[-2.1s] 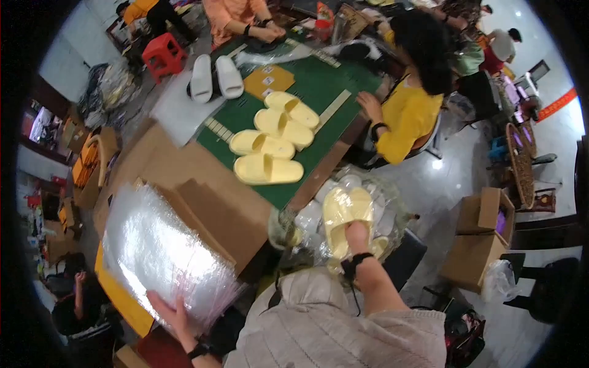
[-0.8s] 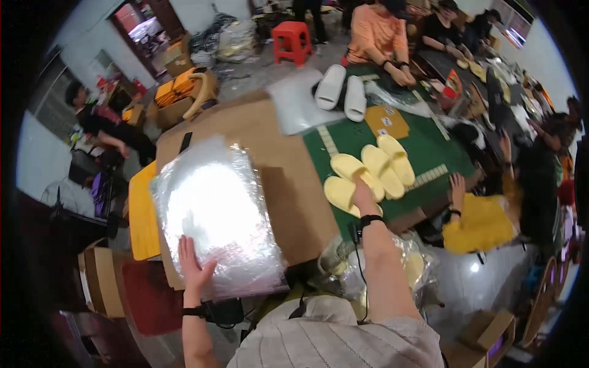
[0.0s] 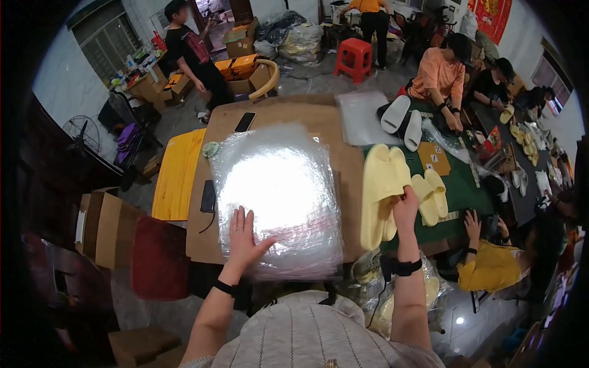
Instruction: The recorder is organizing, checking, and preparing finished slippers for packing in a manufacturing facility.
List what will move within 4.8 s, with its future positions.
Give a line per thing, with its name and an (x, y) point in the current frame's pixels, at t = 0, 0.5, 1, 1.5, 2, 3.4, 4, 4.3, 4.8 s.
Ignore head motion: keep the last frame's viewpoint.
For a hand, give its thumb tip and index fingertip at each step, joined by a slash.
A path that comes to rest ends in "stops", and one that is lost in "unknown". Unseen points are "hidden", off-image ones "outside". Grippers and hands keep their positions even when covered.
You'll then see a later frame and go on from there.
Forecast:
pair of yellow slippers: (384, 191) (304, 202) (369, 238) (371, 262) (331, 265) (290, 193) stops
left hand: (273, 240)/(249, 212) (277, 243)/(260, 213) (270, 239)/(270, 222) (272, 236)/(273, 227) (271, 224)/(271, 222) (235, 294)/(240, 289) (154, 346)/(165, 353) (141, 351)/(155, 354) (136, 350)/(156, 357)
right hand: (392, 193)/(395, 193) (302, 199)/(308, 193) (372, 238)/(375, 237) (371, 259)/(377, 249) (332, 269)/(339, 261) (286, 187)/(293, 182) stops

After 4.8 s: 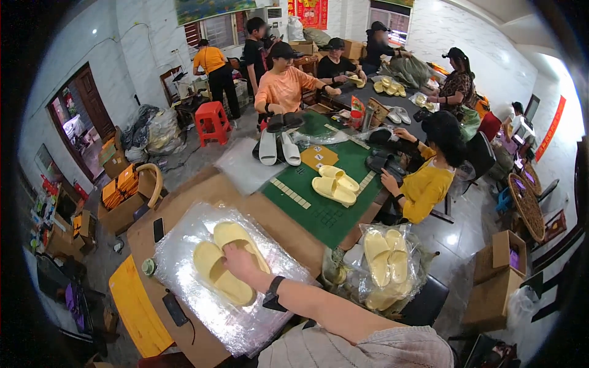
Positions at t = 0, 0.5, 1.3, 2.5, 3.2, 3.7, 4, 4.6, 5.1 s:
left hand: outside outside outside outside outside outside outside outside outside/(243, 351)
right hand: (224, 260)/(227, 251) (225, 260)/(228, 252) (225, 259)/(228, 251) (225, 259)/(228, 251) (224, 259)/(228, 251) (225, 259)/(228, 251) (226, 260)/(228, 252) (229, 257)/(233, 248) (253, 290)/(245, 275)

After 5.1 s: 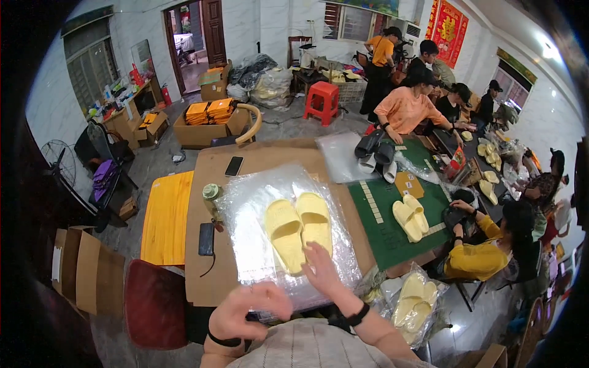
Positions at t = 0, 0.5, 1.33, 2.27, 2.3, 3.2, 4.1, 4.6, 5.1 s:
pair of yellow slippers: (299, 230) (299, 230) (293, 229) (393, 274) (399, 279) (405, 310) (403, 300) (413, 304) (413, 305)
clear plastic bag: (293, 239) (293, 239) (289, 237) (386, 281) (393, 286) (403, 312) (401, 301) (410, 303) (411, 304)
left hand: (274, 333)/(285, 316) (288, 261)/(273, 236) (283, 262)/(273, 240) (276, 262)/(267, 240) (275, 262)/(266, 241) (274, 261)/(267, 240) (278, 274)/(266, 248) (289, 274)/(277, 247) (287, 275)/(275, 249)
right hand: (303, 265)/(306, 248) (319, 253)/(319, 251) (289, 230)/(299, 225) (393, 272)/(396, 275) (400, 276)/(403, 279) (399, 313)/(400, 313) (398, 307)/(406, 311) (416, 309)/(417, 310) (411, 303)/(415, 311)

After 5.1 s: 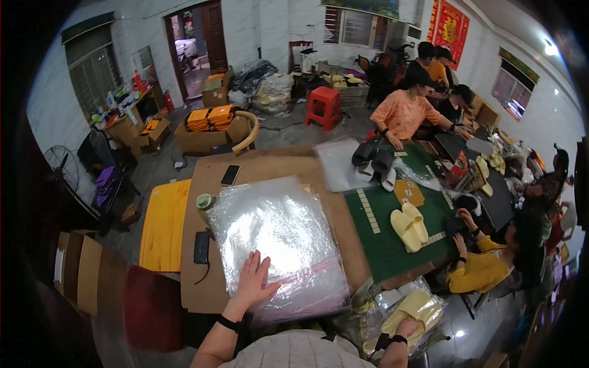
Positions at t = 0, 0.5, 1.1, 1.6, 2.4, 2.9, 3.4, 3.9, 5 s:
pair of yellow slippers: (411, 317) (414, 317) (421, 308) (327, 222) (267, 238) stops
clear plastic bag: (410, 316) (412, 317) (420, 310) (324, 229) (271, 248) stops
left hand: (279, 286)/(268, 260) (278, 285)/(266, 260) (278, 285)/(266, 259) (278, 285)/(267, 260) (277, 287)/(271, 262) (257, 284)/(240, 256) (286, 325)/(275, 310) (342, 331)/(340, 317) (344, 323)/(339, 325)
right hand: (409, 316)/(414, 323) (417, 318)/(421, 323) (422, 311)/(426, 309) (337, 234)/(341, 226) (339, 282)/(342, 279) (391, 314)/(395, 307) unknown

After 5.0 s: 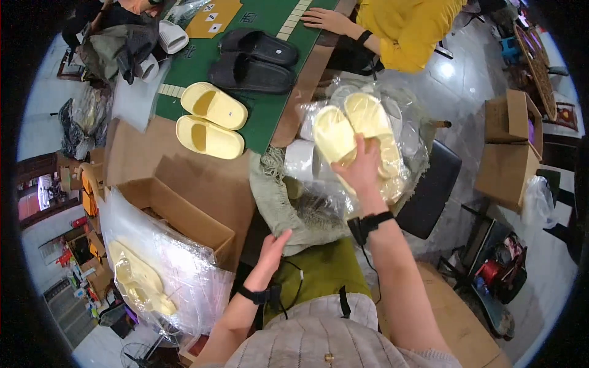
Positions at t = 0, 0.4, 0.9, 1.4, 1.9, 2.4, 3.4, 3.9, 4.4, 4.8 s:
bagged pair of yellow slippers: (355, 138) (312, 210) (318, 221) (318, 221) hidden hidden hidden hidden hidden hidden
bagged pair of white slippers: hidden (354, 134) (354, 134) (344, 164) (327, 161) (329, 153) stops
bagged pair of yellow slippers: (388, 191) (388, 191) (388, 191) (388, 191) (388, 191) (388, 191) (383, 184) (357, 191) (373, 190) (364, 176)
green woven sack: (339, 170) (338, 168) (345, 167) (344, 169) (341, 166) (339, 165) (346, 166) (344, 165) (355, 156) (342, 160)
left hand: (289, 228)/(291, 227) (292, 246)/(292, 240) (300, 235)/(288, 230) (308, 249)/(307, 241) (311, 266)/(314, 257) (307, 258)/(310, 248) (311, 239)/(306, 232) (309, 237)/(305, 233) (315, 248)/(310, 241) (301, 238)/(288, 232)
right hand: (336, 163)/(359, 133) (303, 239)/(304, 214) (348, 187)/(352, 166) (301, 222)/(297, 177) (296, 222)/(290, 216) (332, 208)/(319, 172) (389, 172)/(412, 155) (324, 194)/(324, 181) (323, 187)/(325, 182) (350, 147)/(350, 135)

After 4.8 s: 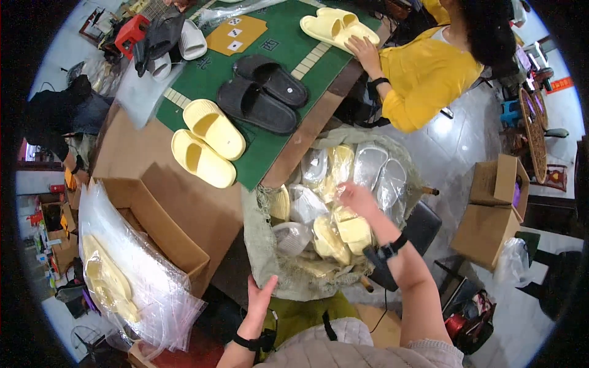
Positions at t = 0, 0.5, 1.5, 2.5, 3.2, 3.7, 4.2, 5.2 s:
pair of yellow slippers: (108, 278) (108, 278) (108, 278) (108, 278) (119, 277) (121, 273) (120, 274) (359, 228)
clear plastic bag: (113, 288) (113, 288) (113, 288) (113, 288) (125, 275) (129, 273) (127, 273) (355, 228)
green woven sack: (329, 213) (329, 213) (331, 219) (313, 261) stops
left hand: (275, 277)/(262, 268) (268, 267)/(270, 264) (269, 284)/(252, 262) (141, 344)/(121, 341) (169, 333)/(155, 323) (144, 306)/(123, 300) (151, 303)/(128, 296) (152, 299)/(133, 291)
right hand: (339, 200)/(341, 188) (362, 157)/(363, 147) (388, 137)/(399, 124) (144, 316)/(139, 311) (127, 274)/(119, 256) (125, 269)/(123, 259) (122, 269)/(120, 260) (364, 215)/(374, 212)

